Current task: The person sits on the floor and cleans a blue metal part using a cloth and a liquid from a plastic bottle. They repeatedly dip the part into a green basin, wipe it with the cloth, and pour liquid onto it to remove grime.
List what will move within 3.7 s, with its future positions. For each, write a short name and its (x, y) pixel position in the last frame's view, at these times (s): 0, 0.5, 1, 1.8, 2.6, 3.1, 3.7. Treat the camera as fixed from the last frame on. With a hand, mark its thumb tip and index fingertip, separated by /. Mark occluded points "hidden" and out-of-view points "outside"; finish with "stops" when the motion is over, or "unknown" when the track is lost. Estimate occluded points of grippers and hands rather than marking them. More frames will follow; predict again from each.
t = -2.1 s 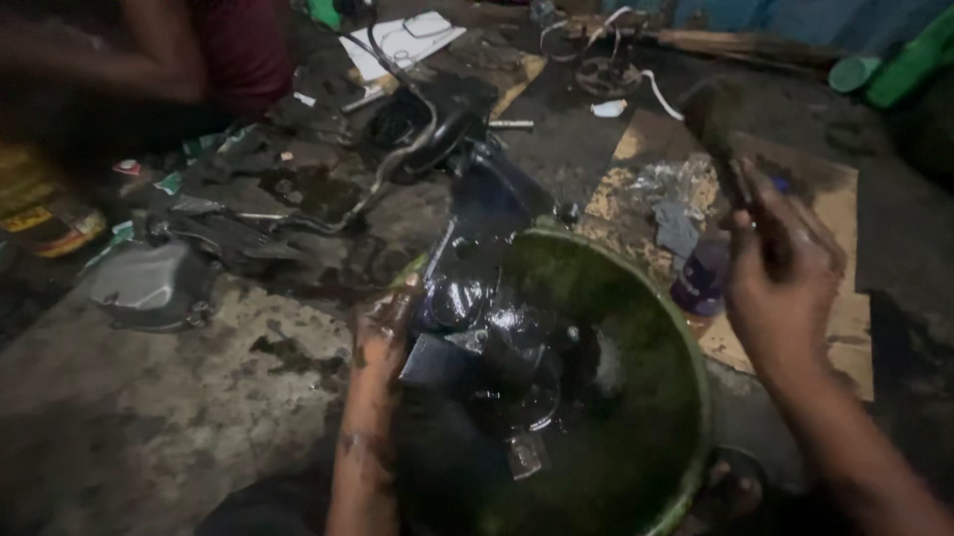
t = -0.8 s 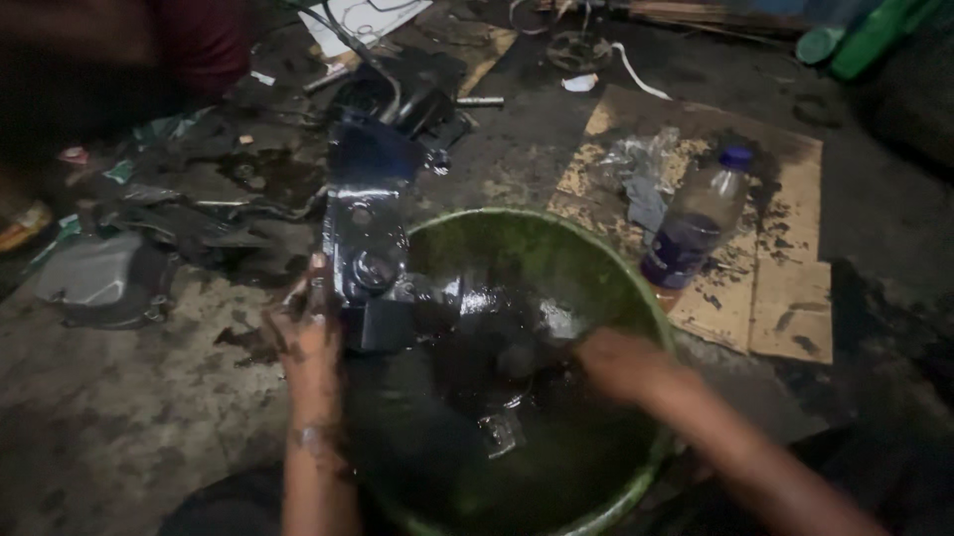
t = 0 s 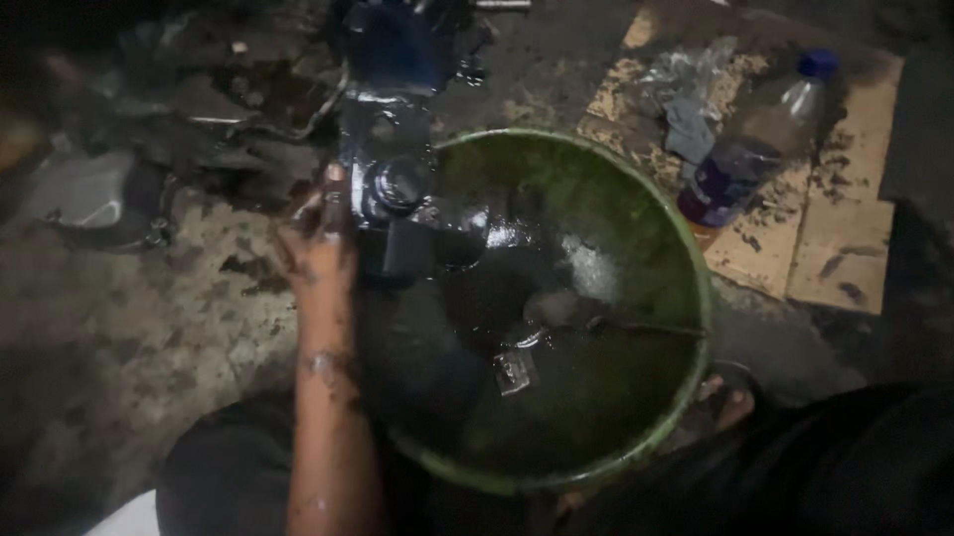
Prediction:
blue metal part: (394, 171) (402, 166) (399, 160) (367, 179) (303, 164) outside (374, 156)
left hand: (341, 181)/(335, 198) (345, 180)/(351, 210) (340, 165)/(329, 191) (310, 174)/(319, 199) (203, 228)/(201, 183) outside (355, 219)/(326, 207)
right hand: (615, 348)/(568, 294) (651, 370)/(611, 277) (703, 301)/(667, 231) (883, 235)/(904, 202) (928, 316)/(913, 256) outside (658, 260)/(683, 242)

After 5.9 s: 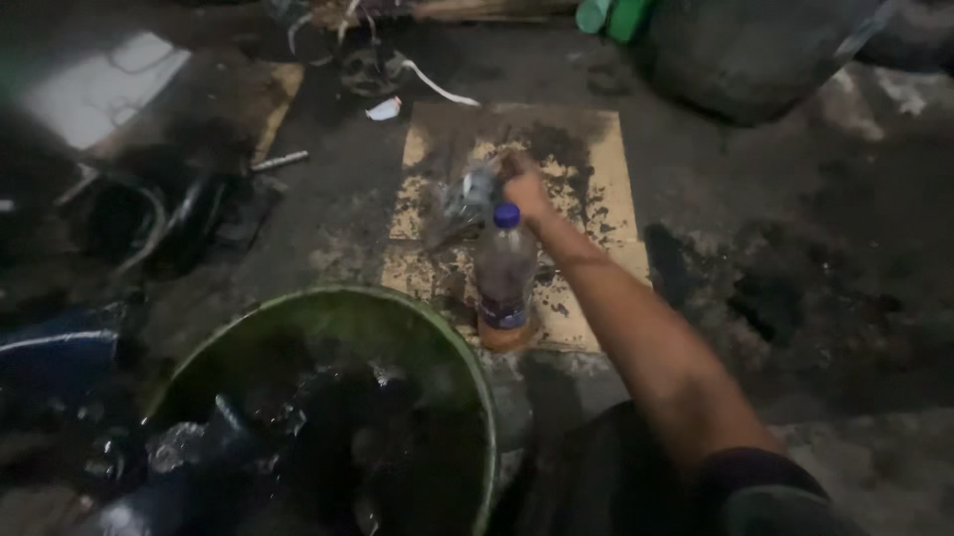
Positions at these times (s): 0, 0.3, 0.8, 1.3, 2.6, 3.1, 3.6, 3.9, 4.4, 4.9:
blue metal part: hidden (171, 486) (101, 518) outside outside (15, 499) (172, 403) (197, 373) (134, 457) (198, 427)
grey cloth: (474, 194) (645, 162) (708, 273) (787, 306) outside outside (272, 485) outside outside (308, 511)
crumpled clear plastic wrapper: (444, 211) (532, 132) (557, 279) (532, 372) stops
right hand: (508, 180)/(501, 158) (678, 130)/(654, 115) (773, 134)/(760, 127) (837, 187)/(848, 181) outside/(422, 412) (289, 505)/(246, 394) (357, 364)/(343, 325) (338, 417)/(286, 343) (353, 377)/(346, 336) (424, 310)/(393, 305)

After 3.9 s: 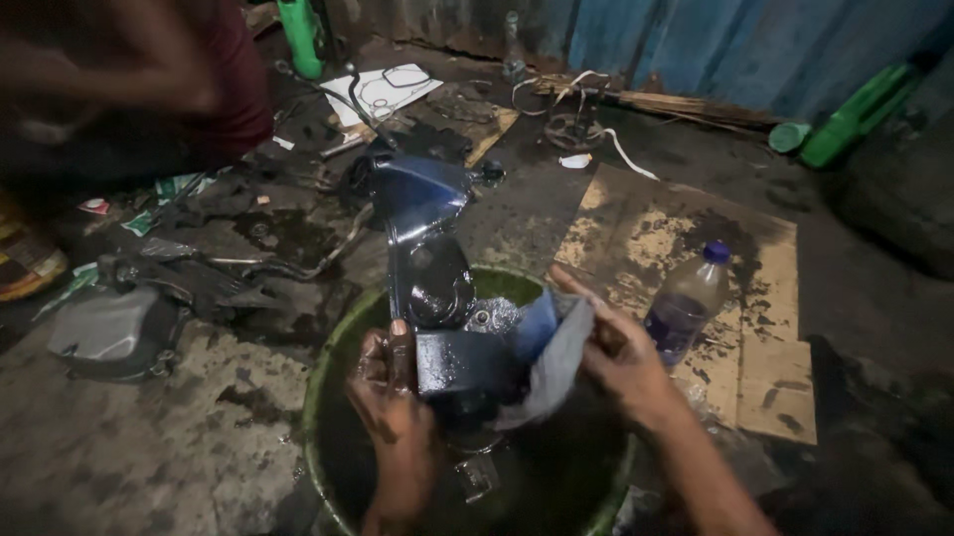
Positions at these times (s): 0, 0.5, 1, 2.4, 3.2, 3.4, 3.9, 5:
blue metal part: (447, 298) (478, 301) (516, 301) (447, 312) (418, 301) (394, 304) (430, 308) (447, 314)
grey cloth: (555, 362) (585, 362) (649, 335) (599, 369) (641, 330) (611, 353) (581, 387) (590, 393)
left hand: (408, 390)/(378, 359) (453, 359)/(459, 361) (483, 363)/(486, 372) (440, 379)/(412, 359) (420, 403)/(361, 366) (399, 388)/(359, 355) (441, 393)/(385, 349) (461, 404)/(408, 366)
right hand: (571, 355)/(559, 280) (590, 329)/(603, 291) (675, 289)/(636, 285) (612, 310)/(592, 306) (653, 299)/(625, 296) (601, 319)/(581, 310) (557, 344)/(551, 324) (575, 359)/(560, 346)

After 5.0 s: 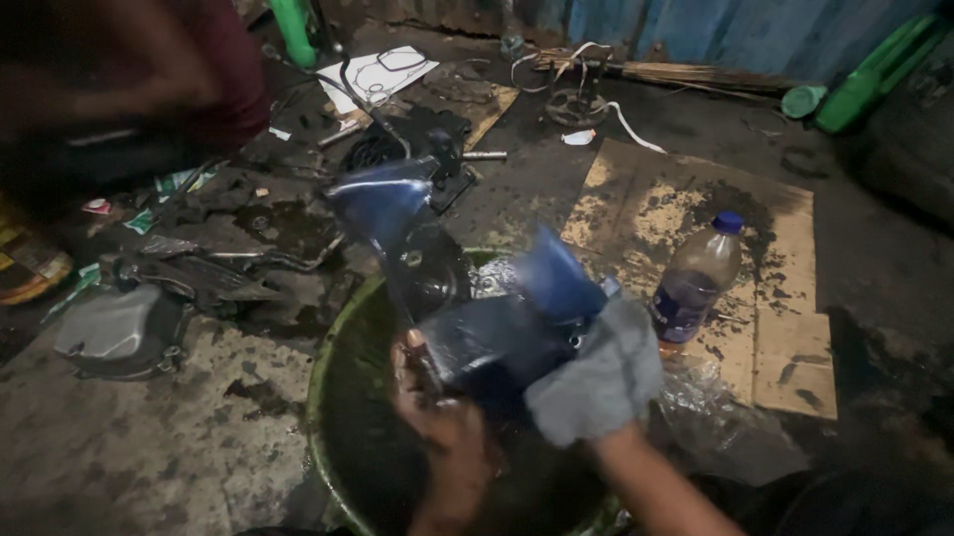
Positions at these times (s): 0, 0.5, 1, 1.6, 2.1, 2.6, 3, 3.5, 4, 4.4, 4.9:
blue metal part: (450, 298) (436, 295) (418, 289) (482, 278) (540, 283) (469, 271) (537, 299) (565, 307) (573, 315) (555, 316) (577, 328)
grey cloth: (599, 375) (583, 372) (608, 328) (586, 311) (656, 284) (579, 283) (599, 285) (639, 291) (661, 305) (591, 307) (635, 304)
left hand: (466, 389)/(412, 351) (449, 364)/(393, 339) (416, 353)/(384, 338) (464, 349)/(461, 337) (511, 353)/(482, 346) (442, 328)/(444, 349) (480, 338)/(472, 350) (513, 345)/(496, 355) (507, 349)/(488, 349) (506, 345)/(487, 357) (519, 357)/(505, 369)
right hand: (584, 341)/(568, 328) (583, 322)/(554, 315) (633, 293)/(595, 291) (583, 312)/(603, 262) (715, 260)/(687, 254) (596, 335)/(584, 298) (624, 308)/(612, 274) (681, 287)/(662, 260) (683, 285)/(670, 262) (625, 318)/(604, 293) (662, 296)/(638, 270)

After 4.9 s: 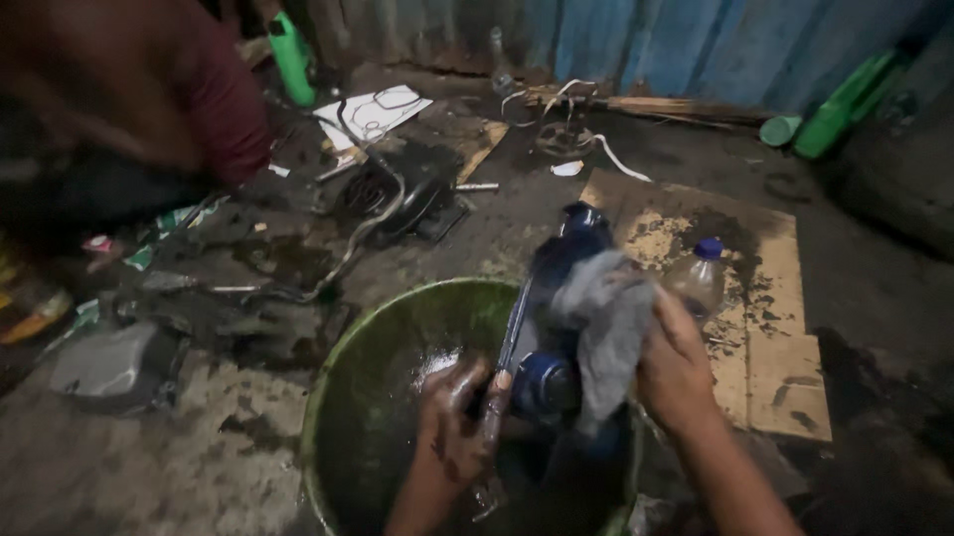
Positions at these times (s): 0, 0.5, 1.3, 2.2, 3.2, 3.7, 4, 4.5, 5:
blue metal part: (555, 350) (556, 351) (518, 325) (580, 476) hidden hidden outside outside (482, 401)
grey cloth: (608, 325) (616, 325) (814, 307) (713, 414) hidden hidden outside (643, 390) (591, 328)
left hand: (500, 381)/(487, 392) (516, 380)/(508, 395) (466, 357)/(465, 360) (490, 482)/(493, 436) unknown
right hand: (633, 317)/(609, 292) (654, 301)/(627, 286) (805, 273)/(789, 251) (716, 368)/(721, 309) unknown

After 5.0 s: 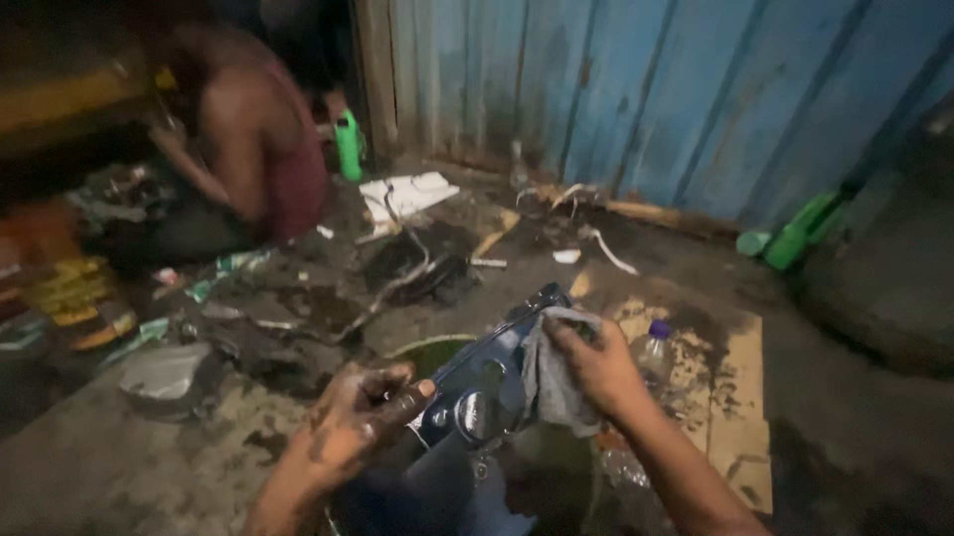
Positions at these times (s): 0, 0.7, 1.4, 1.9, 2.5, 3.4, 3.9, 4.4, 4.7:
blue metal part: (474, 409) (469, 411) (466, 391) (448, 379) (461, 392) (463, 400) (462, 395) (466, 385) (472, 383)
grey cloth: (559, 372) (541, 326) (576, 355) (485, 396) (528, 389) (572, 369) (494, 385) (507, 388) (511, 400)
left hand: (420, 416)/(420, 381) (416, 419)/(404, 417) (426, 409)/(422, 403) (409, 395)/(392, 402) (420, 419)/(410, 430) (412, 422)/(400, 405) (412, 417)/(397, 408) (416, 409)/(396, 403) (420, 412)/(411, 407)
right hand: (560, 325)/(556, 318) (558, 373)/(564, 336) (629, 343)/(609, 328) (508, 452)/(500, 401) (553, 397)/(529, 389) (610, 378)/(612, 356) (542, 443)/(505, 397) (545, 446)/(511, 419) (551, 457)/(516, 431)

